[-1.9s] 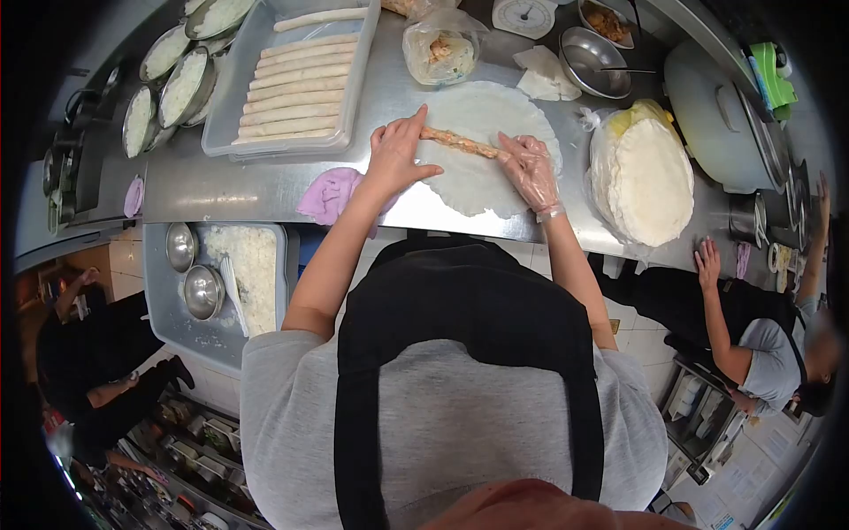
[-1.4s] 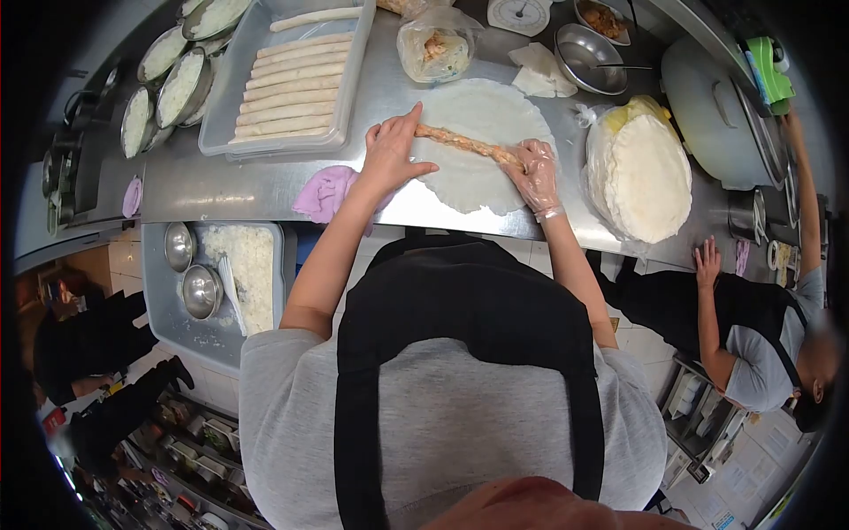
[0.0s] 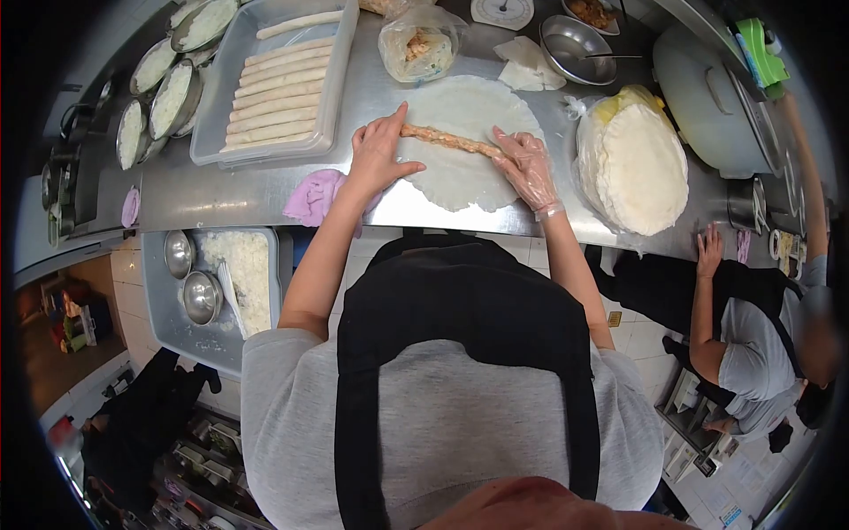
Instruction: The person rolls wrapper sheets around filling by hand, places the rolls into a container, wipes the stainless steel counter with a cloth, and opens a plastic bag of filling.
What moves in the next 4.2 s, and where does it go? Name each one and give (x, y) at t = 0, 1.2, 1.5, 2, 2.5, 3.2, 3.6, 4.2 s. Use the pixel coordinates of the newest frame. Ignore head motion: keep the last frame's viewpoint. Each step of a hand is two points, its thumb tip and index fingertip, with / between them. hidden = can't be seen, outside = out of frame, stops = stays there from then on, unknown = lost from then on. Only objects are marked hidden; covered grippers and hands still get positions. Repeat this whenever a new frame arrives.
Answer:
right hand: (496, 160)/(496, 139) (425, 142)/(427, 128) (410, 137)/(416, 130) (507, 152)/(503, 146) (497, 167)/(507, 142) (511, 163)/(512, 143) (507, 169)/(509, 148) (473, 152)/(473, 135)

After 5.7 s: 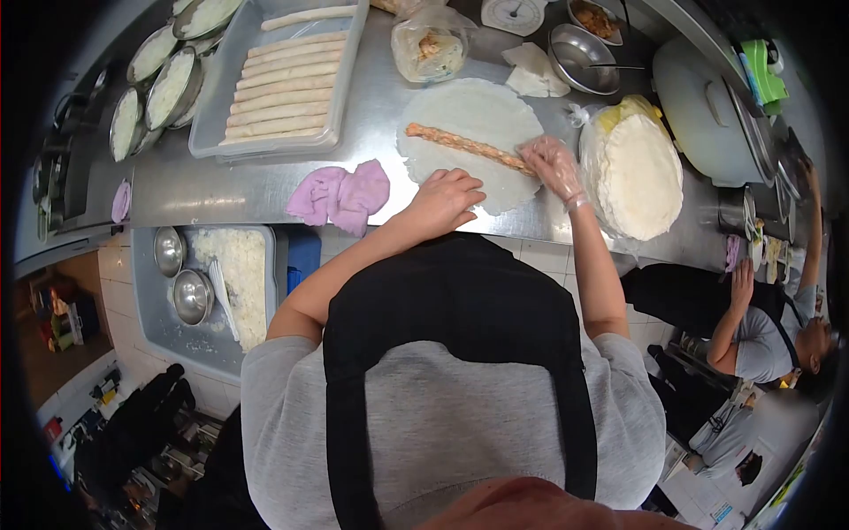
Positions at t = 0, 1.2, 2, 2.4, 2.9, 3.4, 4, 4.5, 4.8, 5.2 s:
round spring roll wrapper: (471, 143) (479, 131) (483, 125) (475, 126) (466, 123) (465, 96) (468, 130) stops
left hand: (470, 220)/(486, 197) (508, 173)/(509, 167) (447, 119)/(454, 108) (476, 161)/(484, 135) (611, 209)/(642, 196) (554, 149)/(567, 143) (534, 173)/(532, 156) (509, 167)/(507, 148) (506, 165)/(502, 147) (484, 161)/(479, 142)
right hand: (522, 157)/(522, 148) (517, 188)/(524, 156) (532, 133)/(531, 121) (488, 153)/(492, 137) (535, 128)/(542, 118) (516, 108)/(515, 110) (495, 102)/(509, 110) (493, 103)/(504, 111) (492, 102)/(506, 111) (458, 89)/(473, 96)

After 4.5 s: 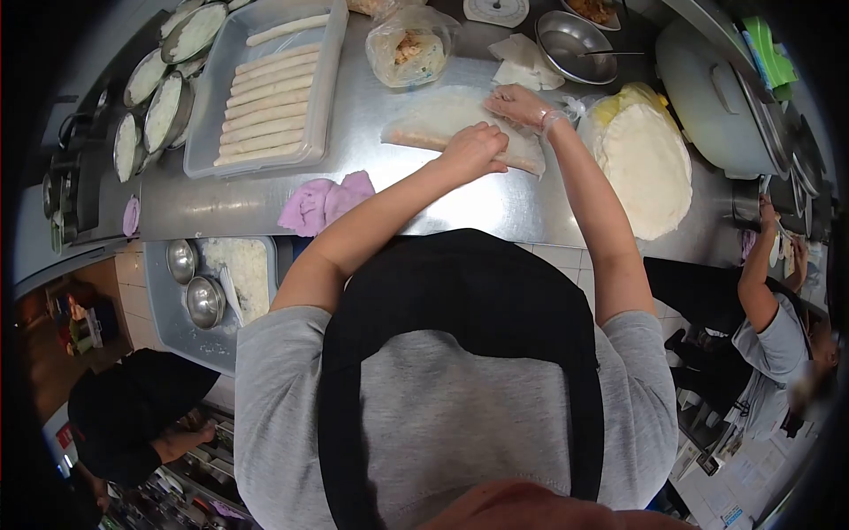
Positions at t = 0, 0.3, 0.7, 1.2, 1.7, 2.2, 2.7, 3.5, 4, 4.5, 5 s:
left hand: (501, 171)/(497, 151) (497, 170)/(492, 151) (474, 166)/(467, 147) (415, 155)/(412, 137) (421, 160)/(416, 143) (447, 167)/(442, 146) (485, 168)/(479, 150) (487, 170)/(485, 149) (423, 157)/(422, 144) (464, 179)/(478, 140) (474, 151)/(477, 111)
right hand: (481, 104)/(495, 111) (480, 103)/(497, 111) (444, 93)/(462, 98) (443, 92)/(466, 98) (441, 93)/(470, 97) (439, 95)/(466, 99) (443, 93)/(466, 100) (474, 99)/(482, 98) (515, 169)/(522, 154) (521, 152)/(527, 151) (496, 139)/(491, 127)

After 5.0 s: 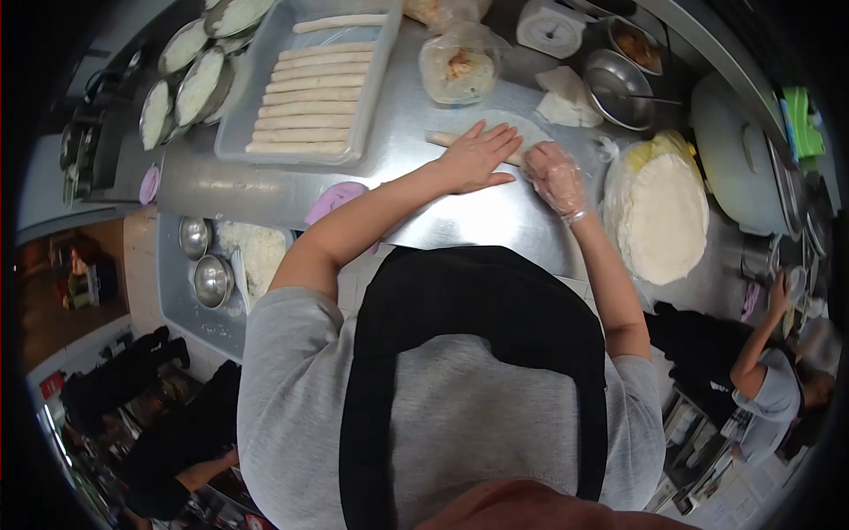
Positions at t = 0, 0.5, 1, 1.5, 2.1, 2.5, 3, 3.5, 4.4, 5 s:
round spring roll wrapper: (499, 148) (497, 143) (506, 147) (494, 172) (501, 176) (500, 177) (498, 177) (496, 176) (503, 178) (503, 178)
left hand: (510, 178)/(519, 139) (504, 164)/(518, 141) (496, 152)/(515, 143) (497, 196)/(513, 173) (499, 217)/(510, 175) (498, 223)/(504, 178) unknown
right hand: (534, 170)/(530, 157) (529, 156)/(530, 147) (531, 156)/(530, 148) (519, 189)/(521, 177) (602, 88)/(617, 79) (504, 159)/(521, 148) (475, 152)/(497, 134) (472, 150)/(498, 133) (609, 89)/(621, 80) (543, 188)/(564, 175)

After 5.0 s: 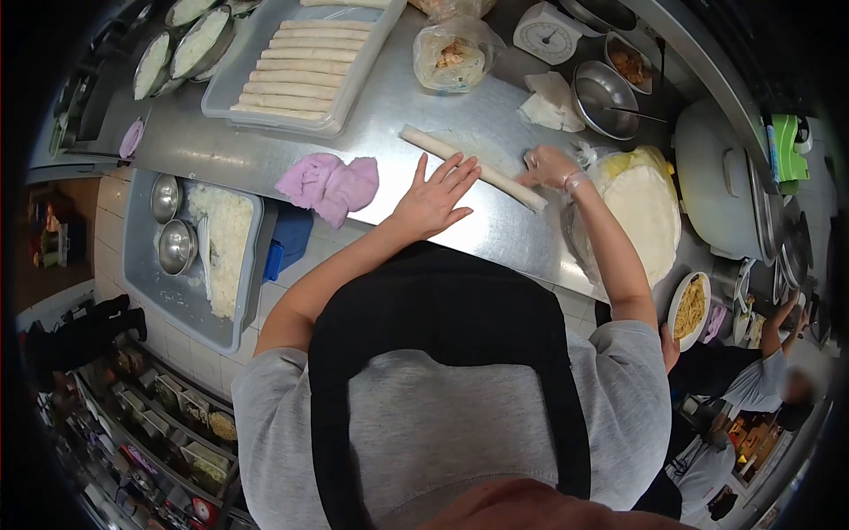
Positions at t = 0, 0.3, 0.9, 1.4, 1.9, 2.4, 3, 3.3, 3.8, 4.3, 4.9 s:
round spring roll wrapper: (478, 167) (478, 167) (476, 165) (481, 150) (492, 138) (479, 163) (544, 130) (539, 131) (546, 134) (542, 143) (536, 149)
right hand: (516, 184)/(539, 174) (497, 157)/(522, 152) (507, 146)/(528, 139) (509, 161)/(511, 157) (513, 151)/(511, 144) (552, 172)/(553, 167) (559, 166)/(571, 138) (556, 140)/(574, 109) (594, 133)/(591, 101) (578, 133)/(579, 106) (562, 137)/(551, 123)

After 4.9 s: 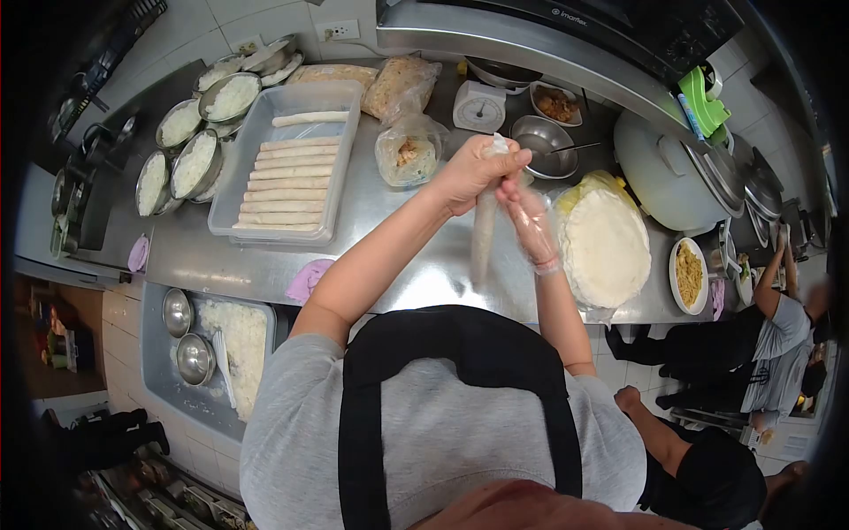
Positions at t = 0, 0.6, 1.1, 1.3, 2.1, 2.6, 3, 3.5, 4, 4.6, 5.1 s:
round spring roll wrapper: (486, 212) (478, 191) (476, 197) (473, 204) (465, 199) (460, 193) (453, 180) (458, 227) (464, 189) (461, 197) (459, 189)
left hand: (527, 159)/(508, 171) (524, 185)/(519, 176) (519, 196)/(521, 191) (526, 198)/(516, 199) (517, 195)/(507, 197) (503, 187)/(510, 183) (422, 117)/(449, 107) (464, 252)/(480, 246) (502, 173)/(507, 166) (496, 183)/(498, 184) (500, 167)/(497, 135)
right hand: (504, 195)/(494, 187) (532, 190)/(520, 165) (505, 199)/(509, 178) (499, 200)/(498, 169) (504, 209)/(497, 182) (492, 183)/(488, 158) (486, 191)/(468, 166) (491, 192)/(479, 178) (496, 206)/(490, 176) (497, 192)/(487, 161) (484, 175)/(482, 150)

